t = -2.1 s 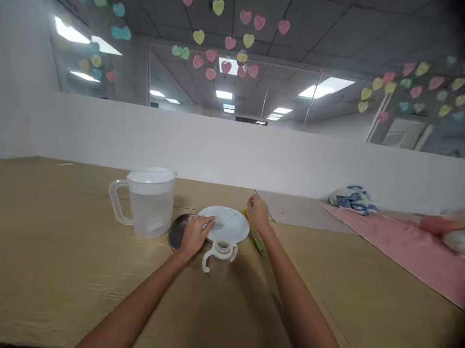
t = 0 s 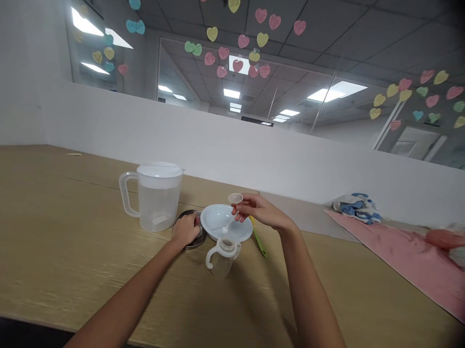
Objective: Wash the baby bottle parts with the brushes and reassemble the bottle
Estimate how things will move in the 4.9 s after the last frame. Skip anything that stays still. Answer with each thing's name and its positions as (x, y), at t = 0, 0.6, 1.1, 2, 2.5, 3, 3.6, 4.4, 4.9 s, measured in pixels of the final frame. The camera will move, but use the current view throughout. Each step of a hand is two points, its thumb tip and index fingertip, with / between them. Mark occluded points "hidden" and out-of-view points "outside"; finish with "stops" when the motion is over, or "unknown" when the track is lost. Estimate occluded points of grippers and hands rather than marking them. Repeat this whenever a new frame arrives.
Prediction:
white screw collar ring: hidden hidden (219, 213) (219, 207) (219, 208) (220, 210) (243, 218) (231, 242) (231, 242)
clear silicone nipple: hidden hidden hidden (210, 207) (211, 207) (211, 209) (241, 207) (232, 233) (232, 231)
weighted straw with clear disc: (233, 210) (230, 241) (224, 257) (224, 257) (224, 257) (224, 257) (224, 257) (222, 265) hidden
left hand: (195, 224)/(198, 225) (191, 214)/(193, 218) (212, 217)/(217, 213) (208, 205)/(209, 205) (211, 207)/(212, 200) (213, 211)/(209, 209) (234, 248)/(235, 223) (236, 259)/(238, 230) (236, 257)/(239, 234)
right hand: (235, 208)/(233, 210) (238, 237)/(228, 232) (215, 223)/(212, 207) (210, 218)/(210, 204) (212, 218)/(211, 202) (213, 218)/(213, 205) (238, 215)/(240, 215) (235, 235)/(229, 235) (227, 235)/(234, 234)

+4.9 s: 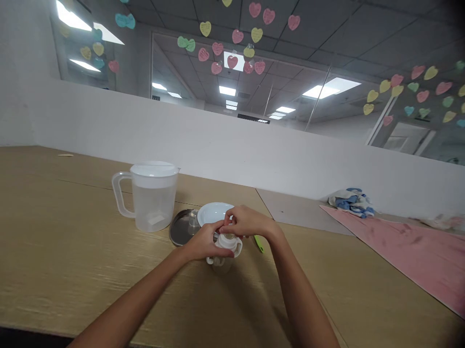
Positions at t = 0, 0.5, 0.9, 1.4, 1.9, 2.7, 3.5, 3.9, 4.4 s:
clear dome bottle cap: (193, 221) (193, 221) (193, 221) (193, 221) (194, 221) (231, 227) (233, 230) stops
left hand: (233, 255)/(236, 231) (234, 255)/(237, 229) (232, 259)/(233, 234) (230, 245)/(230, 220) (194, 222)/(197, 213) (224, 237)/(228, 216) (228, 240)/(231, 221) stops
right hand: (224, 232)/(231, 231) (223, 236)/(237, 233) (221, 240)/(228, 239) (223, 239)/(236, 240) (218, 237)/(236, 238) (238, 240)/(246, 215) (233, 244)/(237, 222) stops

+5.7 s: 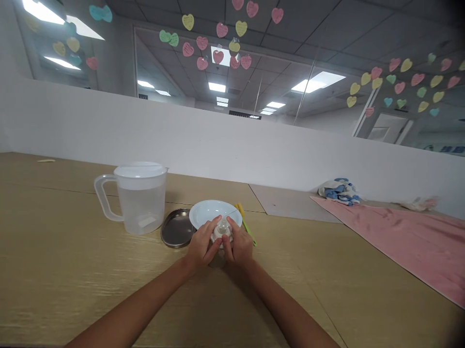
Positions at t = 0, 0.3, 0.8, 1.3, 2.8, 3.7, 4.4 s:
clear dome bottle cap: (223, 225) (226, 225) (228, 226) (232, 224) (210, 217) stops
left hand: (219, 239)/(221, 218) (227, 248)/(215, 212) (228, 247)/(225, 227) (229, 249)/(226, 226) (228, 249)/(227, 226) (230, 248)/(225, 219) (230, 249)/(223, 218)
right hand: (225, 236)/(228, 217) (227, 236)/(231, 215) (224, 233)/(228, 217) (226, 234)/(233, 213) (217, 238)/(225, 231) (222, 239)/(223, 219) (240, 220)/(239, 210)

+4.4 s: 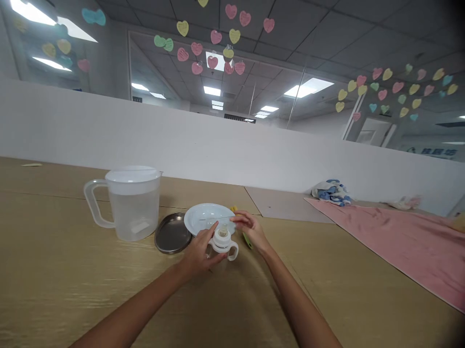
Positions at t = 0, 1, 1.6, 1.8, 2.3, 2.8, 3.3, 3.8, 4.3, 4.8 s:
white screw collar ring: (222, 237) (253, 205) (236, 215) (226, 220) (230, 219) (222, 238) (220, 242) (196, 213) (197, 230) (206, 231)
clear silicone nipple: (224, 230) (264, 205) (245, 214) (234, 220) (237, 221) (233, 231) (228, 243) hidden hidden hidden
weighted straw with clear disc: hidden (236, 207) (228, 220) hidden hidden hidden hidden hidden hidden hidden
left hand: (226, 254)/(219, 222) (226, 254)/(220, 223) (229, 254)/(226, 235) (229, 253)/(225, 235) (203, 228)/(210, 222) (222, 247)/(224, 228) (220, 249)/(223, 232) (199, 219)/(194, 206) (199, 226)/(200, 226) unknown
right hand: (236, 223)/(234, 213) (258, 204)/(256, 196) (238, 213)/(238, 207) (226, 219)/(227, 214) (227, 222)/(231, 212) (220, 238)/(220, 229) (232, 234)/(225, 231) (242, 216)/(238, 217) (228, 226)/(224, 228) (231, 226)/(228, 225)

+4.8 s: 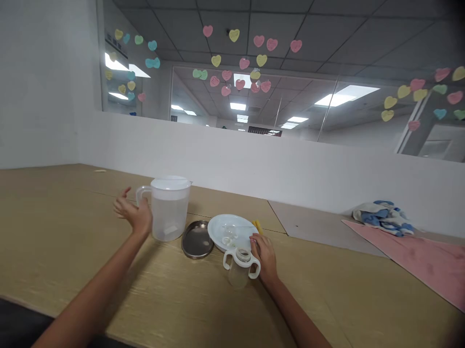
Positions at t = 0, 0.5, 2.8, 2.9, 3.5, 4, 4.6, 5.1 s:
translucent lidded pitcher: (169, 208) (183, 207) (167, 214) stops
yellow sponge brush with green handle: (261, 231) (261, 231) (261, 231) (261, 231) (264, 241) (264, 241) (261, 222) (246, 228)
right hand: (252, 241)/(249, 239) (255, 241)/(250, 240) (269, 238)/(270, 233) (270, 242)/(274, 235) (268, 252)/(265, 243) (269, 251)/(266, 242) (268, 239)/(264, 223) (264, 245)/(251, 231)

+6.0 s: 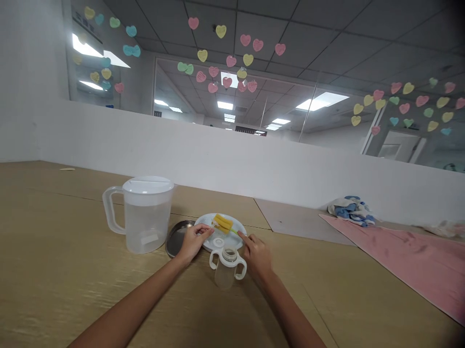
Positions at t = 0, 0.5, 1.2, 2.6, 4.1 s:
left hand: (215, 229)/(213, 232) (207, 225)/(211, 230) (206, 226)/(211, 233) (210, 225)/(209, 223) (181, 235)/(187, 223)

